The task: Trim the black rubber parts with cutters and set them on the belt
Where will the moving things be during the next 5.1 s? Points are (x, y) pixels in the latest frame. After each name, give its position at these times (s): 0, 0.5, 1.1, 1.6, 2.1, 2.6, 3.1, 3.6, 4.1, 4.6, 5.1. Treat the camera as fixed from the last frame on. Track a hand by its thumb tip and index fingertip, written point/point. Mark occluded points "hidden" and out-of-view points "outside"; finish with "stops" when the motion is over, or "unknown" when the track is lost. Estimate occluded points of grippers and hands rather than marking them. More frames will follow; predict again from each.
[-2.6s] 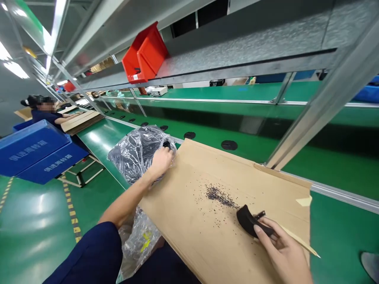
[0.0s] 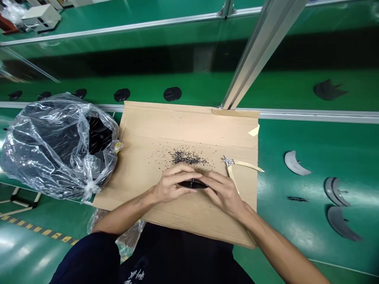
black curved rubber part with stem: (198, 185) (196, 187) (197, 190) (196, 193) (197, 193) (192, 205) (194, 187) (191, 184) (187, 179) stops
black oval rubber part: (191, 184) (189, 186) (191, 190) (190, 193) (190, 194) (184, 206) (188, 187) (187, 185) (183, 179) stops
yellow-handled cutters: (234, 166) (234, 166) (234, 166) (234, 166) (234, 166) (234, 166) (234, 166) (232, 166) (221, 161) (206, 181) (206, 180)
left hand: (198, 190)/(204, 173) (198, 191)/(203, 178) (199, 195)/(204, 182) (198, 194)/(202, 185) (188, 200)/(204, 189) (195, 203)/(196, 199) (195, 195)/(203, 184) (193, 184)/(194, 168) (192, 180)/(193, 170) stops
right hand: (201, 184)/(192, 174) (201, 187)/(192, 176) (201, 188)/(192, 179) (200, 191)/(193, 183) (199, 196)/(193, 187) (199, 200)/(197, 195) (205, 186)/(203, 176) (235, 178)/(238, 158) (228, 171)/(215, 162) (207, 186)/(203, 166) (210, 182)/(205, 169)

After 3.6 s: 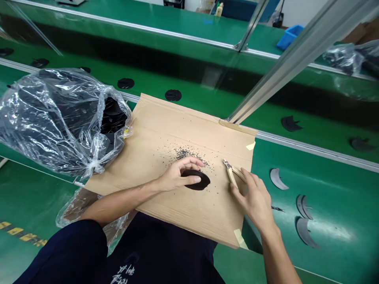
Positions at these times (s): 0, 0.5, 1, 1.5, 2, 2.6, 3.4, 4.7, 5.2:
black curved rubber part with stem: (198, 180) (196, 175) (190, 175) (190, 178) (191, 180) (187, 166) (186, 180) (188, 189) (186, 183)
black oval rubber part: (194, 180) (192, 175) (187, 174) (187, 176) (189, 179) (185, 166) (185, 180) (187, 189) (185, 181)
yellow-handled cutters: (232, 172) (229, 164) (213, 179) (212, 179) (212, 181) (215, 173) (212, 181) (212, 184) (214, 176)
left hand: (201, 179)/(201, 166) (201, 175)/(201, 168) (200, 178)/(202, 169) (199, 177)/(205, 169) (199, 179)/(205, 171) (191, 165)/(199, 161) (196, 179)/(186, 171) (195, 183)/(186, 178) (194, 179)/(193, 177)
right hand: (232, 183)/(237, 167) (232, 173)/(222, 164) (209, 185)/(212, 166) (211, 182)/(212, 169) (212, 183)/(211, 172) (214, 175)/(217, 163) (208, 184)/(213, 169) (213, 185)/(212, 175) (213, 177)/(216, 168)

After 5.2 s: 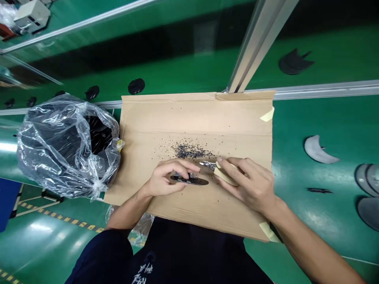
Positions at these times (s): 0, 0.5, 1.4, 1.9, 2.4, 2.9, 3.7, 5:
black curved rubber part with stem: (192, 181) (187, 157) (201, 82) (181, 82) stops
black oval rubber part: (189, 181) (185, 157) (201, 82) (181, 82) stops
yellow-handled cutters: (217, 170) (226, 156) (239, 149) (242, 147) stops
black curved rubber part with stem: (294, 63) (294, 63) (294, 63) (313, 70) (311, 109) (225, 167) (223, 169) (224, 186)
left hand: (191, 181)/(189, 179) (188, 159)/(183, 152) (204, 89)/(207, 93) (318, 71)/(321, 59) (295, 106)/(294, 109) (136, 131)/(138, 133) (88, 129)/(93, 128) (220, 188)/(224, 169)
right hand: (219, 171)/(217, 161) (226, 160)/(229, 146) (231, 160)/(240, 145) (223, 167)/(232, 156) (275, 158)/(327, 138) (224, 165)/(225, 163) (224, 167)/(223, 164) (219, 185)/(214, 182)

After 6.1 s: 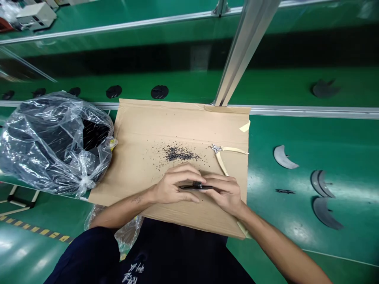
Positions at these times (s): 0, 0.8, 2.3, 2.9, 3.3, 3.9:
yellow-handled cutters: (222, 152) (213, 154) (202, 168) (199, 173) (197, 175) (216, 162)
black curved rubber part with stem: (200, 187) (185, 166) (182, 165) (177, 169) (178, 172) (178, 152)
black oval rubber part: (189, 187) (181, 166) (180, 167) (175, 169) (176, 171) (176, 152)
left hand: (203, 198)/(206, 182) (184, 169)/(186, 162) (179, 166)/(189, 163) (176, 162)/(174, 159) (179, 165)/(174, 162) (177, 146)/(173, 142)
right hand: (200, 187)/(194, 182) (216, 160)/(210, 154) (202, 170)/(200, 155) (198, 174)/(198, 161) (197, 175)/(194, 165) (212, 164)/(212, 153)

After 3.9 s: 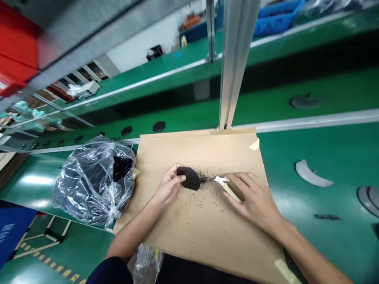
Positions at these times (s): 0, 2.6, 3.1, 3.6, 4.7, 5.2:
black curved rubber part with stem: (190, 178) (180, 125) (171, 129) stops
black oval rubber part: (188, 177) (179, 125) (171, 129) stops
dark crescent-shaped rubber part: (310, 175) (310, 175) (310, 175) (305, 173) (237, 210) (229, 218)
left hand: (187, 173)/(184, 169) (178, 112)/(173, 111) (201, 180)/(198, 181) (204, 211)/(207, 212) (227, 196)/(233, 187) (234, 232)/(229, 229)
right hand: (225, 188)/(223, 177) (230, 187)/(234, 181) (224, 193)/(229, 181) (317, 184)/(318, 184) (249, 227)/(248, 225) (243, 232)/(238, 222)

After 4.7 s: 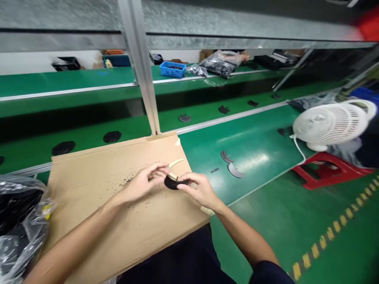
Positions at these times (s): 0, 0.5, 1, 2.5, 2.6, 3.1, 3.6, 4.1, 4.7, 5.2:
dark crescent-shaped rubber part: (174, 183) (171, 190) (140, 184) (125, 185) (125, 186) (125, 186) (126, 186) (125, 186) (126, 187) (126, 189)
thin black plastic strip: (214, 170) (214, 170) (205, 167) (154, 184) (154, 184) (153, 186) (150, 188) (150, 189) (154, 180) (154, 182)
left hand: (162, 171)/(167, 167) (170, 192)/(169, 196) (143, 183)/(143, 191) (137, 188)/(139, 184) (137, 188)/(139, 185) (138, 189)/(140, 187) (139, 189)/(138, 186) (139, 189)/(139, 185) (139, 189)/(140, 188) (140, 190)/(140, 188)
right hand: (177, 184)/(178, 184) (175, 188)/(173, 187) (199, 168)/(199, 170) (144, 185)/(143, 181) (145, 184)/(144, 182) (143, 188)/(144, 184) (143, 190)/(140, 183) (144, 184)/(139, 185) (146, 180)/(145, 178) (145, 180)/(147, 177)

